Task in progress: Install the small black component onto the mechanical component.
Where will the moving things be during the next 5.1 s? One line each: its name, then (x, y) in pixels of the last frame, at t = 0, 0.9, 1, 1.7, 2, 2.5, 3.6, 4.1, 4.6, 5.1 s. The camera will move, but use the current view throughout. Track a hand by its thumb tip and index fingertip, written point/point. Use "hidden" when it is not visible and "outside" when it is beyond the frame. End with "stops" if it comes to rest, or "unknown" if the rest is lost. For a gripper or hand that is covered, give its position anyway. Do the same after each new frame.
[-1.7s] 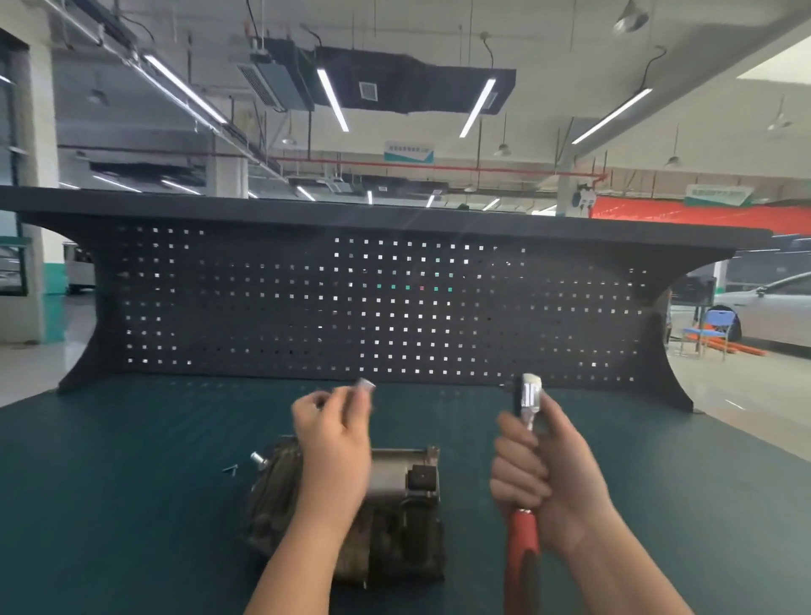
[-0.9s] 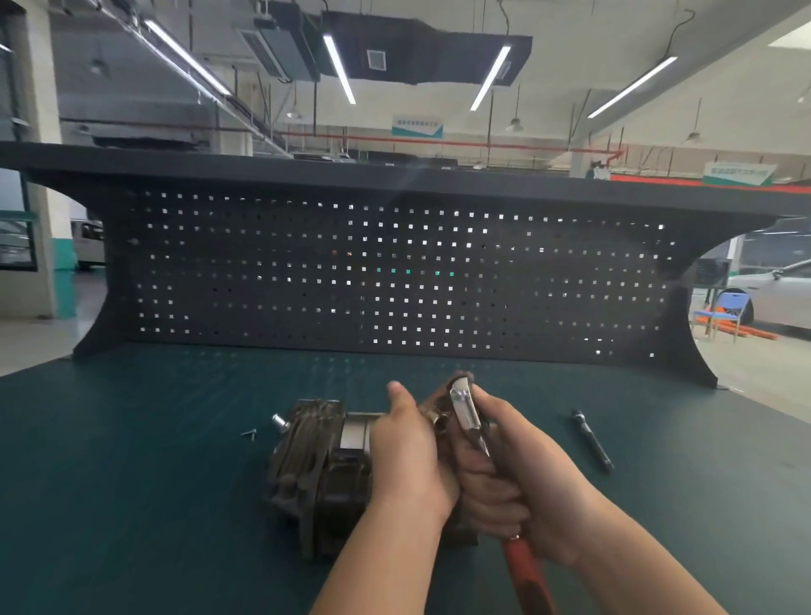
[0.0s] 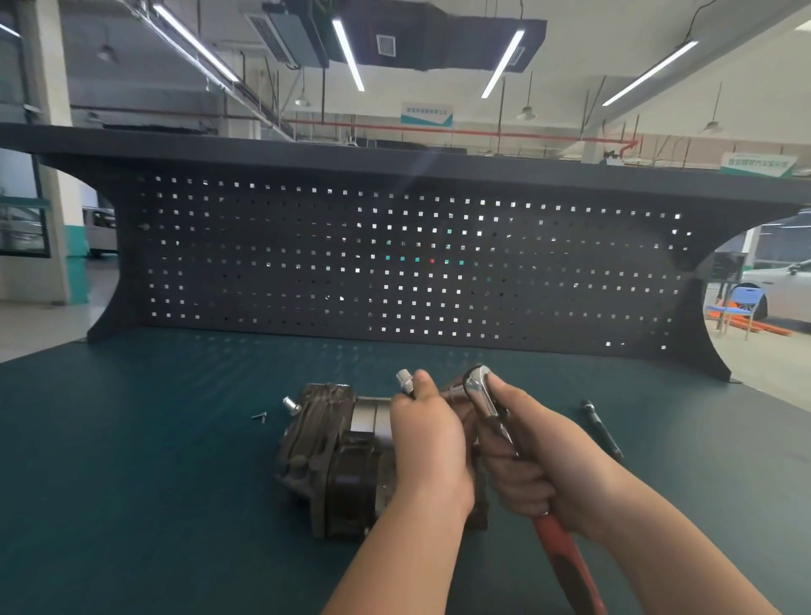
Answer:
red-handled ratchet wrench: (542, 517) (590, 452) (618, 440) (578, 460) (561, 508) (572, 512) (556, 455) (562, 518) stops
short chrome bit socket: (405, 382) (540, 402) (569, 407) hidden hidden hidden hidden (572, 435) (572, 435) hidden
chrome bit socket: (455, 396) (540, 358) (535, 360) (494, 374) (487, 387) (490, 392) (538, 366) hidden hidden hidden
left hand: (423, 372)/(449, 383) (527, 397)/(510, 387) (505, 388)/(496, 421) (472, 383)/(470, 351) (477, 384)/(495, 398) (485, 396)/(485, 400) (257, 412)/(263, 419) (422, 369)/(430, 361) (278, 383)/(294, 360) (284, 386)/(281, 398)
right hand: (482, 374)/(510, 447) (537, 391)/(548, 394) (562, 401)/(576, 402) (517, 364)/(505, 384) (513, 380)/(502, 406) (505, 373)/(511, 418) (539, 376)/(567, 387) (525, 466)/(534, 471) (518, 471)/(527, 477) (341, 355)/(333, 357)

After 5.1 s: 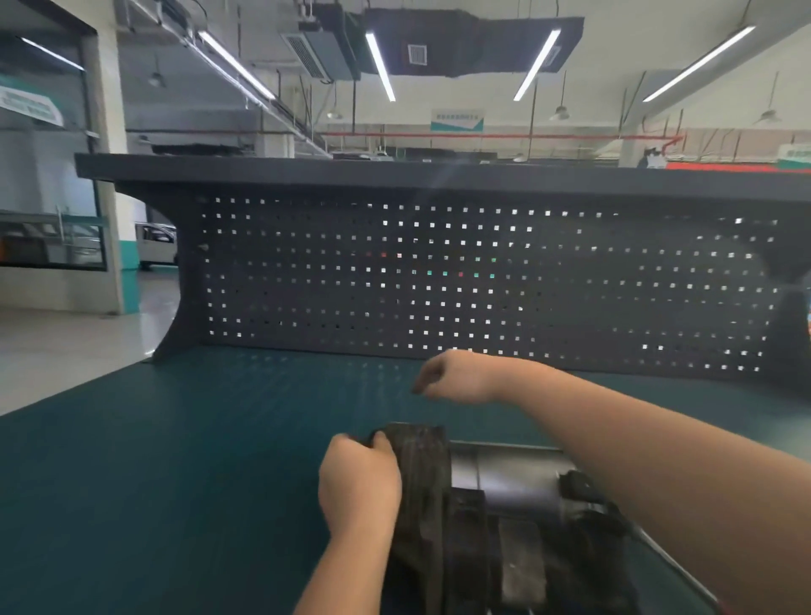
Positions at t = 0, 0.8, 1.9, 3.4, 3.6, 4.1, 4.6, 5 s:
small black component: hidden (435, 384) (619, 500) (597, 519) (598, 523) (599, 523) (603, 527) (606, 524)
left hand: (369, 427)/(363, 439) (415, 389)/(373, 387) (614, 492)/(563, 531) (568, 493)/(581, 504) (575, 493)/(580, 509) (572, 491)/(586, 497) (576, 500)/(580, 512) (584, 505)/(591, 512)
right hand: (425, 390)/(413, 390) (438, 374)/(438, 381) (596, 490)/(608, 515) (597, 496)/(586, 493) (599, 497)/(604, 514) (601, 495)/(603, 511) (595, 497)/(592, 502) (596, 500)/(589, 496)

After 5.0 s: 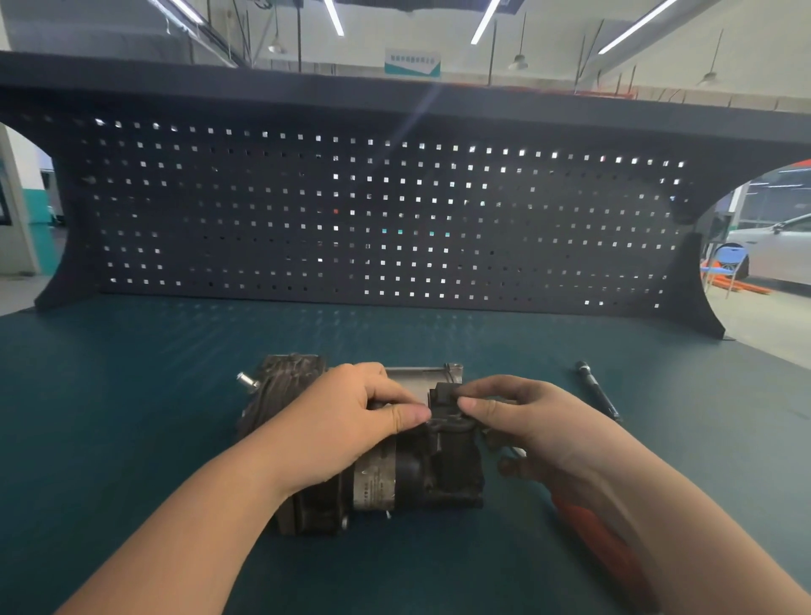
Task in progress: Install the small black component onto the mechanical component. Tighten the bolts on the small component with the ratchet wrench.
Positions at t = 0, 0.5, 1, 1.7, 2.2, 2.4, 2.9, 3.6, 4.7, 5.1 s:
small silver bolt: hidden hidden (431, 369) (467, 392) (471, 399) stops
small silver bolt: hidden (391, 373) (405, 380) (346, 372) (417, 364) (433, 392) (430, 408) (434, 424) stops
left hand: (432, 407)/(439, 414) (324, 268)/(405, 262) (395, 278)/(438, 309) (360, 347)/(370, 348) (423, 374)/(430, 362) (439, 395)/(442, 378) (436, 408)/(446, 399) (442, 406)/(455, 402) (443, 410)/(436, 411) (438, 414)/(451, 410)
right hand: (447, 404)/(446, 402) (409, 355)/(402, 349) (435, 351)/(443, 337) (467, 389)/(462, 385) (473, 399)/(472, 398) (467, 399)/(468, 397) (463, 397)/(466, 400) (507, 377)/(519, 393) (517, 470)/(552, 470) (527, 451)/(543, 459)

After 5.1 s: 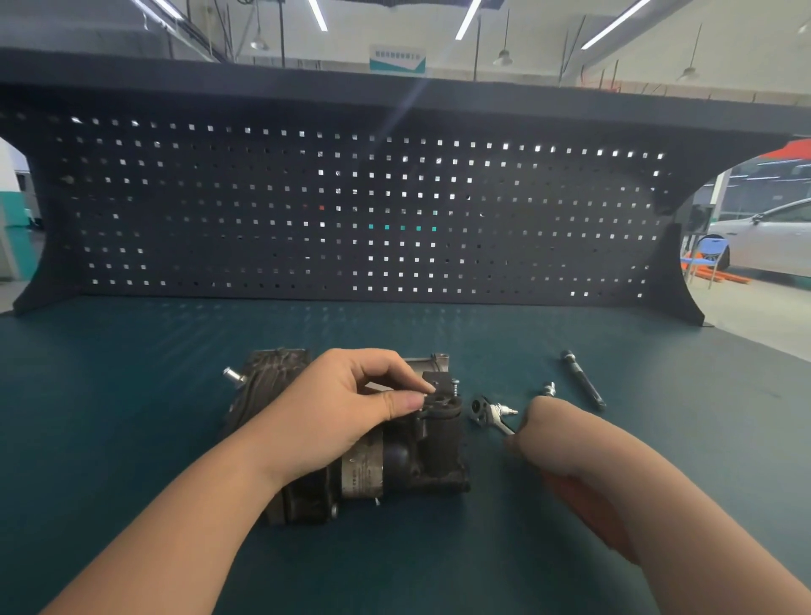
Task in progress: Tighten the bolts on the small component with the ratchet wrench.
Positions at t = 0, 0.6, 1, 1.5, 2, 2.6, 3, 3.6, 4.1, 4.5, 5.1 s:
red-handled ratchet wrench: (545, 473) (533, 251) (505, 292) (520, 311) (519, 316) (521, 317) (530, 328) (594, 373) (553, 288) (453, 332) (473, 342)
chrome bit socket: (504, 411) (428, 258) (416, 332) (417, 348) (418, 353) (422, 353) (423, 355) (435, 343) (415, 341) (412, 345) (406, 351)
left hand: (423, 401)/(435, 395) (428, 406)/(428, 401) (431, 402)/(432, 391) (387, 373)/(421, 366) (397, 372)/(428, 366) (413, 387)/(430, 368) (430, 376)/(436, 354) (436, 342)/(448, 344) (423, 336)/(438, 359) (443, 351)/(439, 372) (442, 353)/(448, 359)
right hand: (513, 436)/(527, 443) (483, 257)/(472, 254) (444, 308)/(439, 288) (444, 325)/(440, 309) (449, 331)/(447, 319) (452, 330)/(448, 316) (453, 343)/(448, 326) (546, 351)/(472, 313) (476, 286)/(475, 308) (413, 279)/(420, 307) (404, 293)/(430, 321)

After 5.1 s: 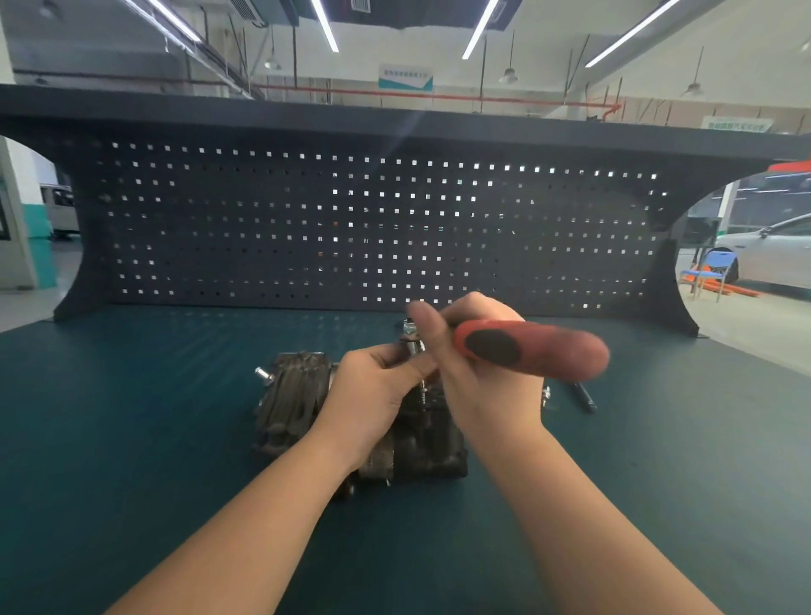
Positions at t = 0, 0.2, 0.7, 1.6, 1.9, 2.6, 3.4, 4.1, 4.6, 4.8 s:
red-handled ratchet wrench: (463, 336) (531, 335) (460, 330) (523, 324) (516, 316) (516, 316) (480, 339) (527, 317) (525, 318) (534, 318)
left hand: (445, 354)/(450, 360) (439, 351)/(451, 361) (437, 347)/(446, 367) (437, 346)/(444, 342) (438, 346)/(446, 352) (437, 348)/(447, 362) (429, 349)/(447, 368) (428, 351)/(445, 357) (434, 350)/(448, 362) (432, 349)/(446, 355)
right hand: (414, 304)/(435, 326) (509, 287)/(483, 328) (411, 294)/(432, 317) (496, 291)/(484, 318) (490, 287)/(470, 300) (490, 287)/(483, 294) (451, 299)/(429, 279) (498, 296)/(479, 309) (496, 301)/(476, 316) (497, 299)/(470, 315)

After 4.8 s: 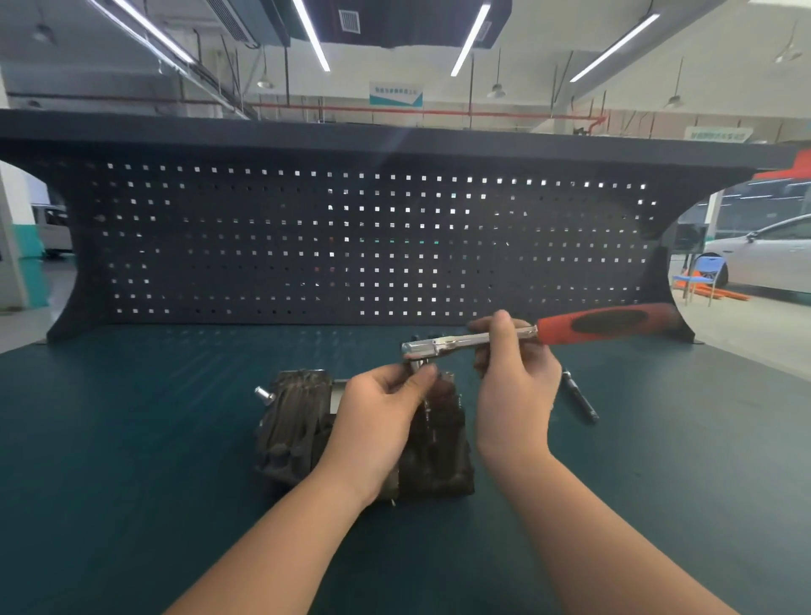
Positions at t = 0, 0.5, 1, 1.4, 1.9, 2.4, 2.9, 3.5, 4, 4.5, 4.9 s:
red-handled ratchet wrench: (536, 331) (537, 344) (449, 361) (540, 346) (444, 364) (483, 339) (521, 343) (352, 364) (533, 356) (419, 365) (541, 349)
left hand: (434, 364)/(448, 370) (443, 363)/(453, 376) (432, 374)/(453, 384) (437, 368)/(454, 374) (446, 388)/(445, 405) (447, 383)/(456, 404) (440, 363)/(453, 377) unknown
right hand: (498, 313)/(471, 329) (494, 318)/(470, 336) (424, 331)/(414, 352) (501, 316)/(491, 325) (421, 327)/(384, 296) (458, 321)/(450, 292) (485, 324)/(510, 348) (319, 369)/(323, 345) (497, 322)/(486, 328) (405, 340)/(387, 256) (503, 322)/(499, 299)

